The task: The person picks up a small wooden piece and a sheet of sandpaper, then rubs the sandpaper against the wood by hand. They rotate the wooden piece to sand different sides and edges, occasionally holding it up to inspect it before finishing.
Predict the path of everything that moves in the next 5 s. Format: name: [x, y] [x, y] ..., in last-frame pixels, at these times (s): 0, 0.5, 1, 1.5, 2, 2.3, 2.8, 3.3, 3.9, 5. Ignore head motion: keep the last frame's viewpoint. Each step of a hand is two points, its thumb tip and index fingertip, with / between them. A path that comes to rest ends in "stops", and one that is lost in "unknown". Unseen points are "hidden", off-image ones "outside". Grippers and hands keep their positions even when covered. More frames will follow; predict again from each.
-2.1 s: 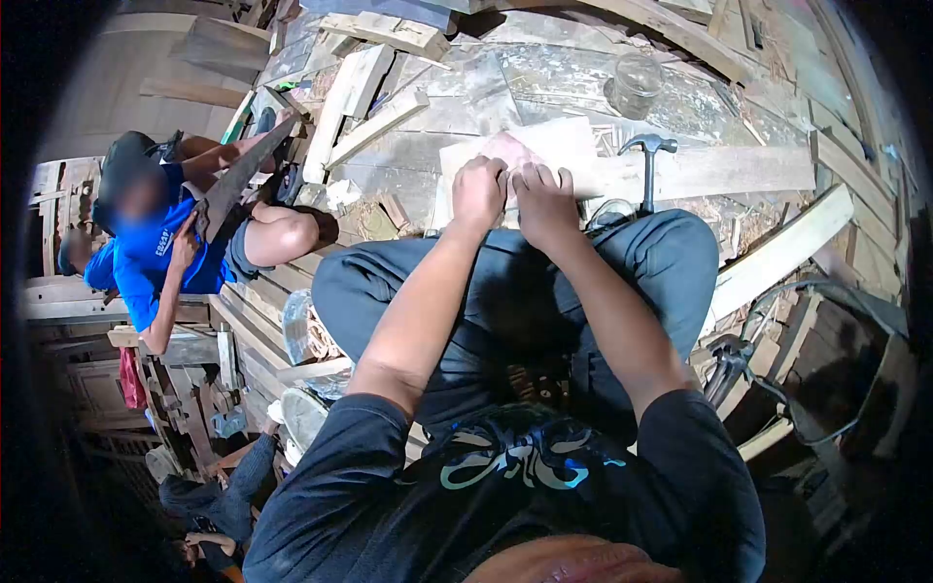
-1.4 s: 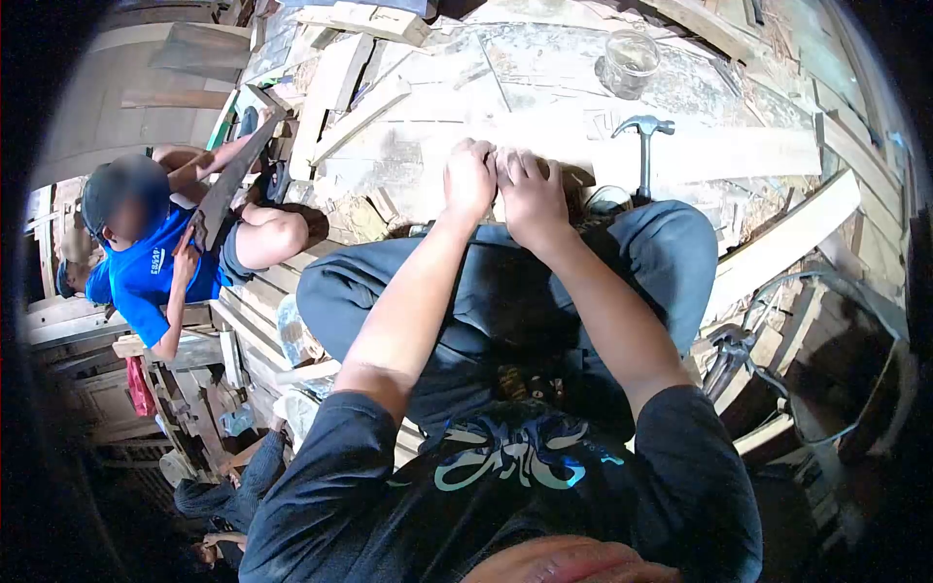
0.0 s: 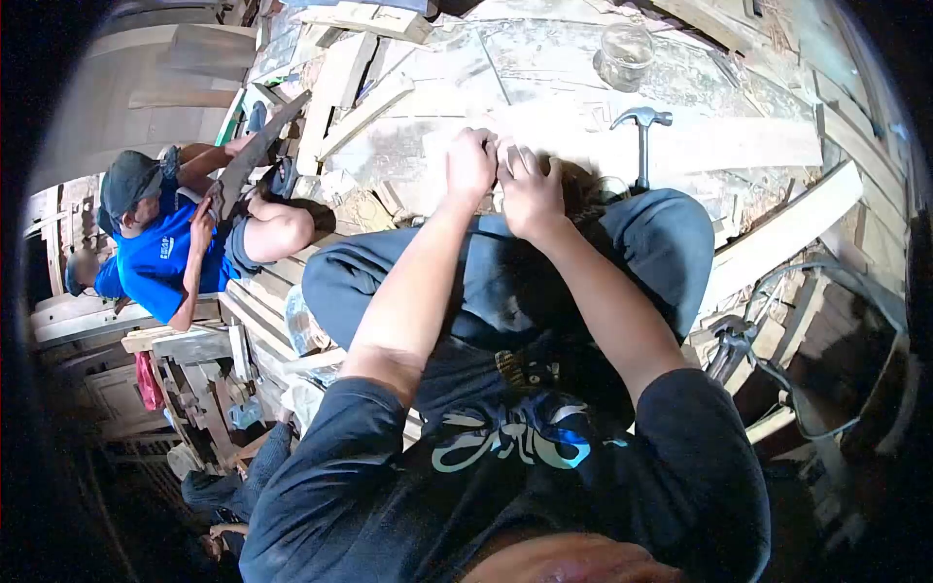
pink sandpaper sheet: [500, 133] [491, 137] [485, 134] [484, 134] [482, 133] [482, 131] [486, 133] [490, 138] [471, 174] [471, 174]
left hand: [494, 144]/[490, 141] [485, 151]/[483, 149] [483, 156]/[483, 151] [489, 150]/[485, 148] [486, 151]/[484, 153] [486, 143]/[484, 141] [487, 141]/[483, 139] [484, 142]/[483, 139] [466, 162]/[466, 146] [461, 180]/[461, 162]
right hand: [507, 186]/[506, 160] [506, 191]/[505, 163] [506, 189]/[503, 160] [508, 190]/[502, 162] [509, 190]/[503, 157] [508, 191]/[504, 157] [509, 190]/[504, 159] [508, 191]/[504, 161] [487, 159]/[476, 164] [500, 157]/[493, 146]

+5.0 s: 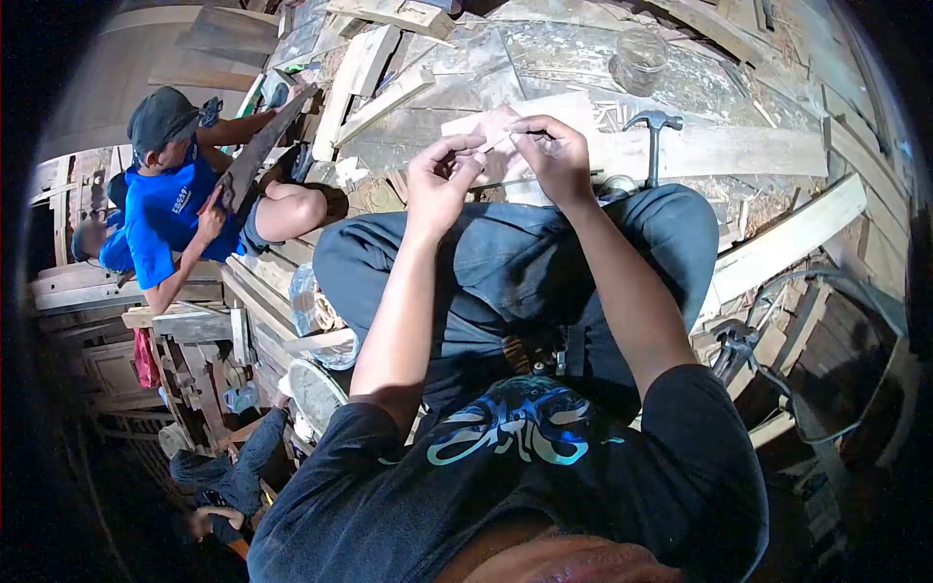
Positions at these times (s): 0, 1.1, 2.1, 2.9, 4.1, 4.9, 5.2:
small wooden peg: [494, 143] [558, 122] [491, 147] hidden hidden hidden [390, 42]
pink sandpaper sheet: [503, 140] [503, 140] [503, 140] [491, 121] [498, 127] [500, 134] [493, 130]
left hand: [480, 158]/[481, 142] [471, 153]/[475, 141] [485, 155]/[489, 144] [480, 137]/[479, 131] [481, 130]/[481, 126] [468, 123]/[464, 116] [387, 53]/[394, 47]
right hand: [518, 141]/[512, 130] [538, 124]/[549, 104] [498, 152]/[494, 142] [501, 171]/[494, 139] [509, 175]/[500, 141] [509, 173]/[499, 141] [497, 178]/[494, 144]

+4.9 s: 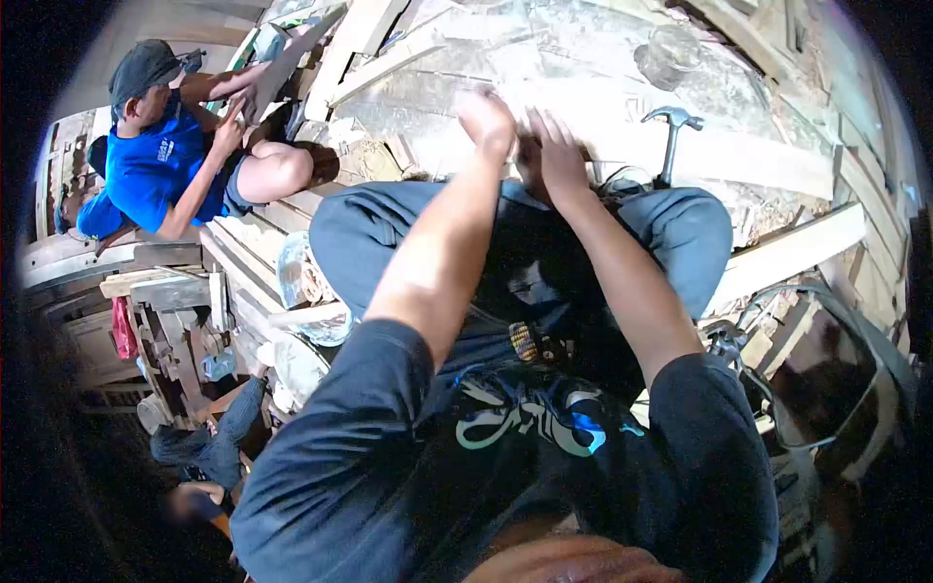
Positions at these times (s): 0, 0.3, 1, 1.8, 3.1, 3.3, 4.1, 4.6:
small wooden peg: hidden outside [385, 50] [438, 69] [287, 59] hidden hidden hidden
left hand: [489, 94]/[485, 87] [422, 8]/[430, 3] [370, 59]/[382, 51] [360, 65]/[377, 54] [283, 69]/[273, 56] [458, 121]/[464, 105] [483, 141]/[489, 132] [491, 127]/[495, 117]
right hand: [528, 152]/[521, 118] [517, 157]/[517, 120] [401, 61]/[410, 55] [443, 93]/[456, 77] [548, 134]/[544, 125] [545, 128]/[540, 120] [541, 143]/[537, 134] [521, 169]/[515, 141]

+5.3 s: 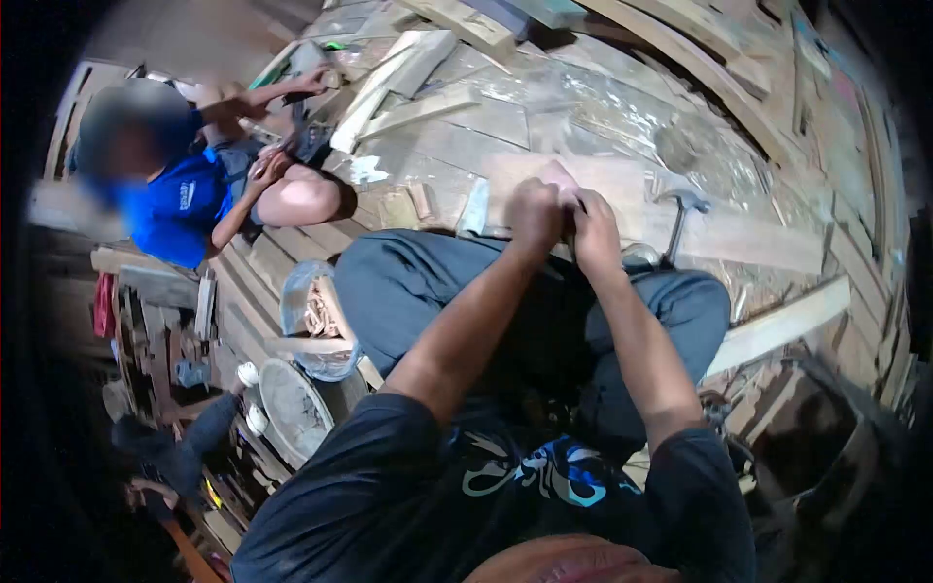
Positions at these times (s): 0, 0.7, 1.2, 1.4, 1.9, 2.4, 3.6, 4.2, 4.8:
small wooden peg: hidden hidden hidden hidden hidden hidden [530, 154] [544, 178] [536, 167]
left hand: [559, 200]/[554, 200] [561, 188]/[559, 185] [555, 200]/[553, 197] [558, 189]/[556, 186] [559, 188]/[558, 186] [551, 206]/[548, 203] [507, 151]/[514, 161] [513, 173]/[527, 171] [506, 167]/[518, 159]
right hand: [573, 211]/[574, 198] [579, 210]/[574, 201] [578, 211]/[574, 204] [576, 214]/[573, 206] [578, 216]/[575, 210] [577, 219]/[576, 210] [545, 159]/[550, 144] [566, 187]/[571, 170] [556, 188]/[563, 177]

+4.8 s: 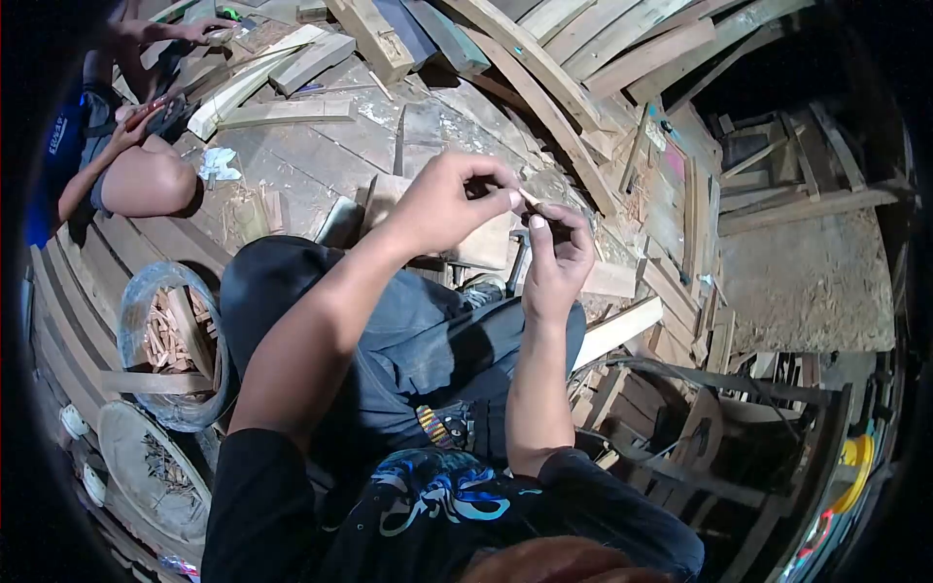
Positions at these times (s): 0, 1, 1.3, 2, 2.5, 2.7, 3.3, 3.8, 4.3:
small wooden peg: [529, 200] [529, 200] [457, 127] [487, 147] [536, 213] [546, 212] stops
pink sandpaper sheet: hidden hidden [437, 228] [479, 211] [563, 210] [572, 208] stops
left hand: [520, 194]/[517, 190] [512, 188]/[519, 182] [458, 123]/[471, 125] [477, 156]/[484, 141] [516, 219]/[523, 202] [515, 227]/[526, 213] [519, 222]/[531, 211] stops
right hand: [533, 219]/[541, 212] [532, 218]/[544, 216] [495, 210]/[504, 200] [488, 211]/[484, 203] [568, 217]/[555, 189] [588, 213]/[572, 182] stops

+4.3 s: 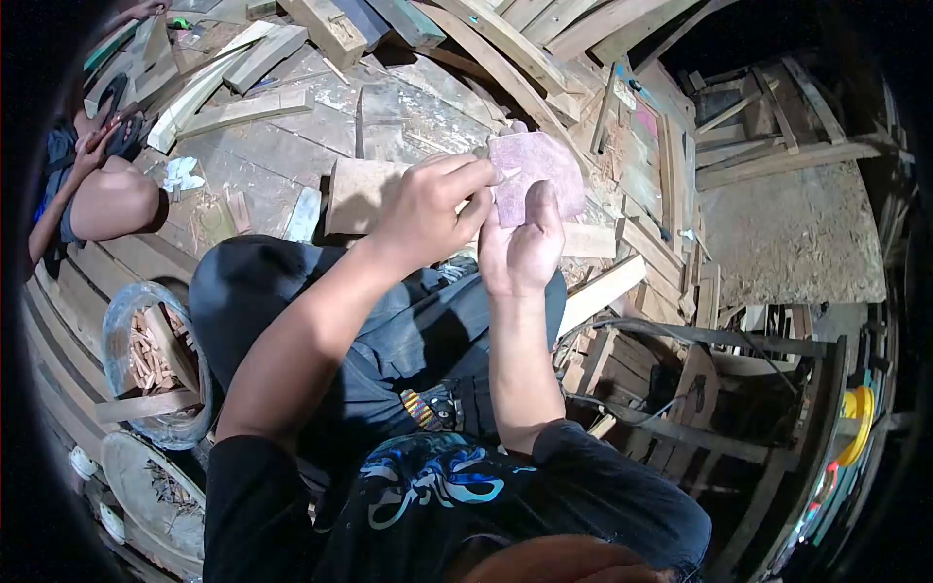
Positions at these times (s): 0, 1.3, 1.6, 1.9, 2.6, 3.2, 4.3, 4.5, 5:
small wooden peg: [507, 173] [507, 185] [509, 182] [511, 184] [512, 178] [516, 189] [515, 190] [521, 195] [519, 202]
pink sandpaper sheet: [536, 172] [546, 172] [545, 171] [546, 172] [551, 176] [550, 180] [550, 182] [559, 181] [558, 181]
left hand: [482, 192]/[491, 183] [484, 193]/[483, 182] [484, 193]/[483, 182] [484, 199]/[483, 189] [493, 202]/[491, 189] [491, 211]/[495, 197] [494, 215]/[496, 202] stops

